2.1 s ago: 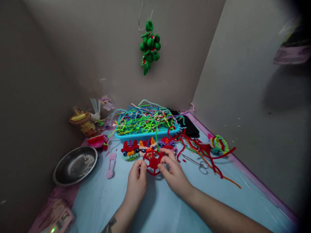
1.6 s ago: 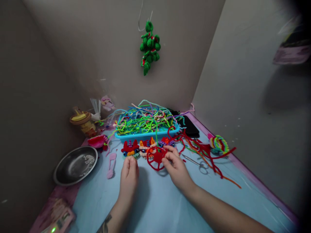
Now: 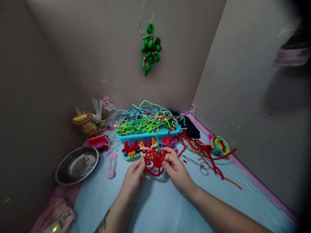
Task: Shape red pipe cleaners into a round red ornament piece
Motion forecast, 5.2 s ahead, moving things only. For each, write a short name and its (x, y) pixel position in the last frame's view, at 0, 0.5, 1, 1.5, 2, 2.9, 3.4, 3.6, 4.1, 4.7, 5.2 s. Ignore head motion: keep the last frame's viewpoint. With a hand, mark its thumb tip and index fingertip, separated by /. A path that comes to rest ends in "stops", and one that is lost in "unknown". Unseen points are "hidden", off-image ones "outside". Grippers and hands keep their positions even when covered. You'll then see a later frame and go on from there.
left hand: (146, 160)/(149, 164) (147, 162)/(145, 169) (147, 162)/(145, 160) (154, 167)/(151, 155) (151, 165)/(145, 160) (155, 167)/(149, 155) (158, 172)/(155, 161) (158, 171)/(157, 166) (154, 167)/(151, 162) (155, 167)/(153, 163) (156, 169)/(154, 164)
right hand: (163, 161)/(165, 167) (162, 164)/(163, 168) (164, 159)/(166, 164) (161, 163)/(160, 166) (159, 162)/(159, 163) (161, 158)/(164, 167) (159, 161)/(162, 168) (158, 162)/(161, 170) (163, 163)/(159, 162) (162, 166)/(155, 163) (158, 166)/(155, 166)

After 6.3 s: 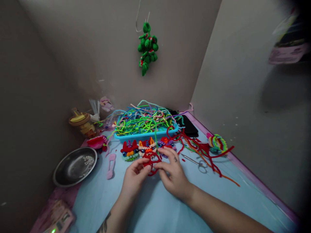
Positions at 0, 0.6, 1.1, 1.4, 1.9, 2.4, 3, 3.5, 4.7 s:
left hand: (151, 166)/(149, 162) (152, 168)/(151, 165) (152, 166)/(150, 162) (152, 168)/(151, 163) (151, 166)/(149, 162) (151, 166)/(149, 162) (156, 170)/(156, 169) (155, 172)/(155, 170) (154, 171)/(149, 158)
right hand: (163, 169)/(155, 168) (156, 169)/(156, 172) (154, 171)/(155, 171) (153, 173)/(156, 172) (161, 164)/(158, 165) (158, 168)/(157, 167) (160, 165)/(160, 169) (158, 164)/(155, 157) (161, 157)/(160, 163)

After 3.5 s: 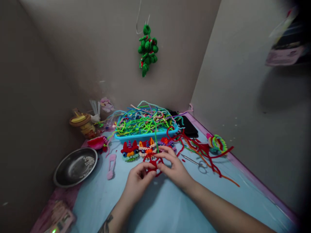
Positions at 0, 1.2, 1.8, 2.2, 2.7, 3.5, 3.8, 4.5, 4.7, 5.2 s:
left hand: (155, 172)/(155, 170) (154, 171)/(150, 158) (149, 165)/(144, 159) (148, 163)/(148, 158) (149, 163)/(143, 153) (151, 166)/(151, 159) (152, 166)/(151, 160) (153, 167)/(150, 158) (154, 168)/(150, 158) (149, 166)/(144, 155)
right hand: (158, 164)/(155, 157) (161, 158)/(161, 163) (160, 158)/(162, 166) (161, 163)/(161, 160) (158, 167)/(156, 168) (160, 166)/(157, 168) (160, 167)/(158, 170) (159, 165)/(157, 159) (159, 164)/(156, 159) (159, 163)/(161, 166)

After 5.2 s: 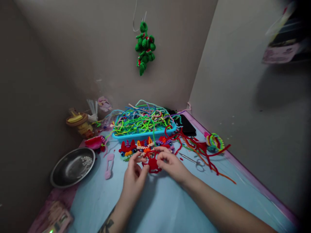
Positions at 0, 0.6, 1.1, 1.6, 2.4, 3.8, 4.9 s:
left hand: (147, 165)/(141, 154) (148, 164)/(141, 157) (154, 169)/(144, 154) (152, 168)/(141, 152) (150, 167)/(147, 155) (150, 166)/(147, 157) (150, 169)/(148, 160)
right hand: (156, 162)/(158, 165) (160, 156)/(161, 160) (158, 157)/(159, 160) (159, 157)/(160, 160) (155, 162)/(156, 165) (159, 163)/(156, 163) (158, 165)/(157, 165)

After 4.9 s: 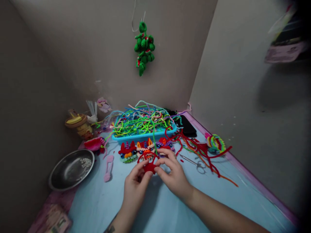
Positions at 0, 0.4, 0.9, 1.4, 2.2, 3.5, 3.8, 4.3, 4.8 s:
round red pipe cleaner ornament: (148, 164) (149, 164) (151, 164) (153, 160) (149, 161) (146, 161) (146, 162) (147, 160) (143, 158)
single red pipe cleaner: hidden hidden hidden hidden hidden hidden (190, 142) (167, 188) (163, 191)
left hand: (150, 172)/(148, 162) (152, 173)/(150, 163) (151, 169)/(148, 159) (147, 166)/(143, 158) (151, 168)/(147, 158) (146, 166)/(142, 157) (146, 166)/(142, 157) (148, 169)/(149, 170) (151, 171)/(146, 162)
right hand: (158, 167)/(157, 168) (158, 168)/(158, 172) (158, 163)/(156, 165) (160, 159)/(161, 165) (155, 164)/(155, 168) (182, 143)/(180, 141) (180, 144)/(178, 140) (157, 168)/(158, 169) (155, 175)/(153, 179)

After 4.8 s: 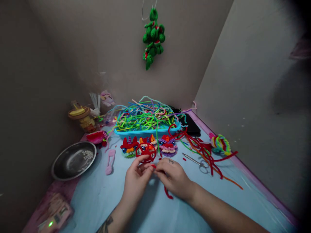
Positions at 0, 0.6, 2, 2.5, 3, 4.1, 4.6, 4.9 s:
round red pipe cleaner ornament: (146, 153) (146, 154) (143, 152) (145, 152) (150, 158) (127, 146) stops
single red pipe cleaner: (165, 187) (155, 166) (165, 190) (169, 188) (173, 190) (148, 148) (148, 149) (148, 146)
left hand: (154, 167)/(149, 157) (154, 169)/(151, 157) (154, 168)/(147, 154) (154, 167)/(145, 155) (152, 165)/(147, 155) (136, 156)/(126, 148) stops
right hand: (158, 171)/(156, 175) (159, 167)/(158, 169) (158, 169)/(156, 169) (159, 166)/(157, 167) (161, 166)/(156, 167) (166, 153)/(160, 148) (163, 156)/(159, 154) (168, 152)/(165, 154)

